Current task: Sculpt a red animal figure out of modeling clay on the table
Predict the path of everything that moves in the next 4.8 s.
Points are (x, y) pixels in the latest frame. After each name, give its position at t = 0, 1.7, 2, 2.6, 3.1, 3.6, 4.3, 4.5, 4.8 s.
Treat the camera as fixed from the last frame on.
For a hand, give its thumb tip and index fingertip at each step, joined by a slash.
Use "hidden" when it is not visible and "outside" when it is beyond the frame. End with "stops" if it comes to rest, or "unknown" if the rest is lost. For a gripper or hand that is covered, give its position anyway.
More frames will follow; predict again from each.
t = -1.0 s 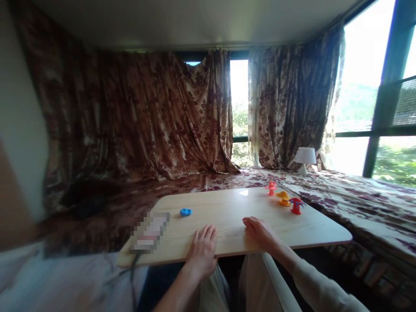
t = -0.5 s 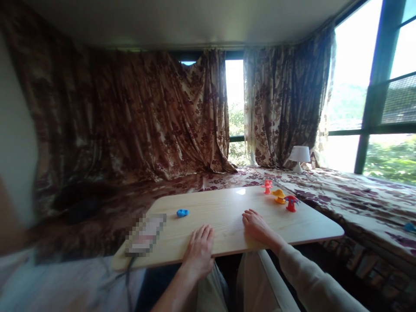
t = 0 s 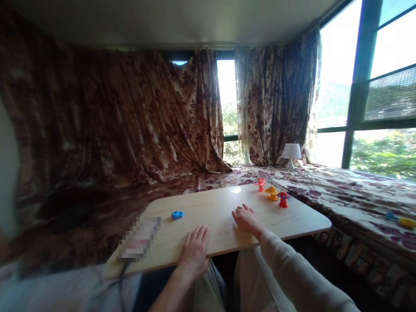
right hand: (234, 217)/(232, 218) (224, 230)/(222, 223) (236, 217)/(236, 213) (229, 214)/(230, 210) (221, 224)/(220, 219) (234, 233)/(228, 222) (235, 228)/(231, 219) (219, 228)/(217, 222) (231, 218)/(230, 217)

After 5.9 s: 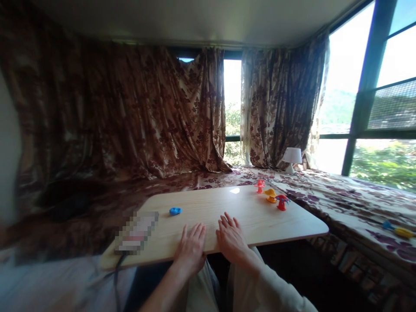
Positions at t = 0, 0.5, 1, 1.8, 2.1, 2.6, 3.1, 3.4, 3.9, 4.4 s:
right hand: (218, 230)/(218, 220) (235, 229)/(231, 219) (229, 216)/(229, 215) (232, 224)/(228, 216) (221, 218)/(219, 216) (227, 231)/(224, 223) (224, 225)/(222, 222) (222, 217)/(222, 214) (222, 233)/(221, 223) (221, 227)/(220, 219)

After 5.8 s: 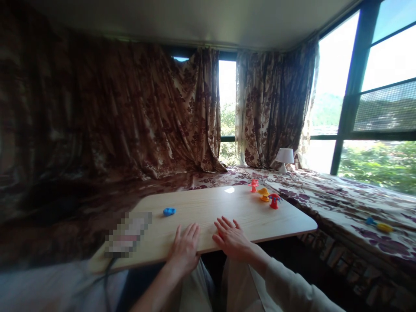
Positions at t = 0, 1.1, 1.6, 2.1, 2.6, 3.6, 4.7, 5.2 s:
red modeling clay roll: hidden hidden hidden hidden hidden hidden (222, 232) (224, 221)
left hand: (196, 252)/(201, 227) (196, 251)/(201, 227) (197, 251)/(201, 227) (197, 251)/(201, 227) (197, 251)/(201, 226) (196, 251)/(201, 226) (198, 252)/(201, 227) (211, 238)/(201, 219)
right hand: (213, 233)/(213, 222) (215, 218)/(212, 213) (213, 217)/(212, 214) (214, 232)/(215, 219) (215, 242)/(214, 225) (213, 218)/(212, 216) (213, 238)/(213, 223) unknown

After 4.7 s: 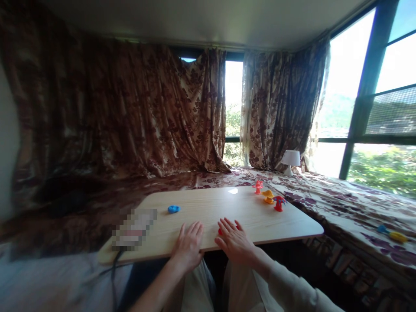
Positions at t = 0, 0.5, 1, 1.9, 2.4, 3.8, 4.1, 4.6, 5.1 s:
red modeling clay roll: (226, 232) (228, 221) (226, 221) hidden hidden hidden (183, 246) (189, 239) hidden
left hand: (201, 250)/(204, 226) (214, 237)/(205, 218) (218, 223)/(220, 220) (230, 230)/(224, 219) (222, 216)/(219, 223) (202, 223)/(201, 215) (206, 243)/(205, 228) (206, 235)/(203, 223) (203, 218)/(200, 212)

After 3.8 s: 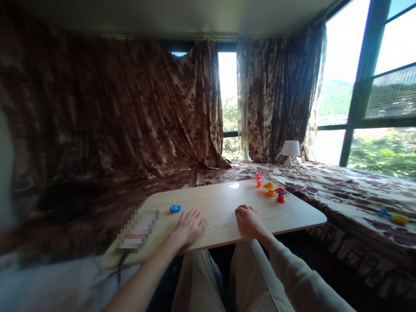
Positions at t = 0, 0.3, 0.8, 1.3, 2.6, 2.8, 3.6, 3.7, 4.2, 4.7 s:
red modeling clay roll: hidden (186, 245) (192, 238) hidden hidden hidden (191, 241) (191, 242) (194, 232) (195, 223)
left hand: (205, 220)/(203, 213) (209, 240)/(208, 225) (209, 232)/(206, 220) (205, 215)/(202, 210) (208, 217)/(205, 210) (210, 225)/(207, 215) (212, 239)/(209, 223) (213, 241)/(210, 224) (207, 217)/(204, 211) (209, 219)/(206, 212)

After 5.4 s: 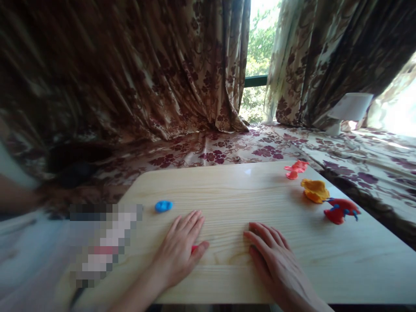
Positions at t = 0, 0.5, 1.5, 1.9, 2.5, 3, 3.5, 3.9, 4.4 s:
red modeling clay roll: (187, 250) (186, 251) (172, 274) (166, 286) (168, 301) outside outside (190, 270) (192, 266)
left hand: (204, 245)/(206, 219) (205, 244)/(204, 218) (202, 277)/(202, 242) (205, 278)/(203, 241) (204, 289)/(206, 251) outside/(210, 269) outside/(214, 276) (207, 262)/(207, 234) (205, 259)/(209, 234)
right hand: (254, 250)/(242, 232) (234, 281)/(213, 255) outside/(206, 307) outside/(232, 281) (240, 275)/(233, 263) (239, 275)/(231, 257) stops

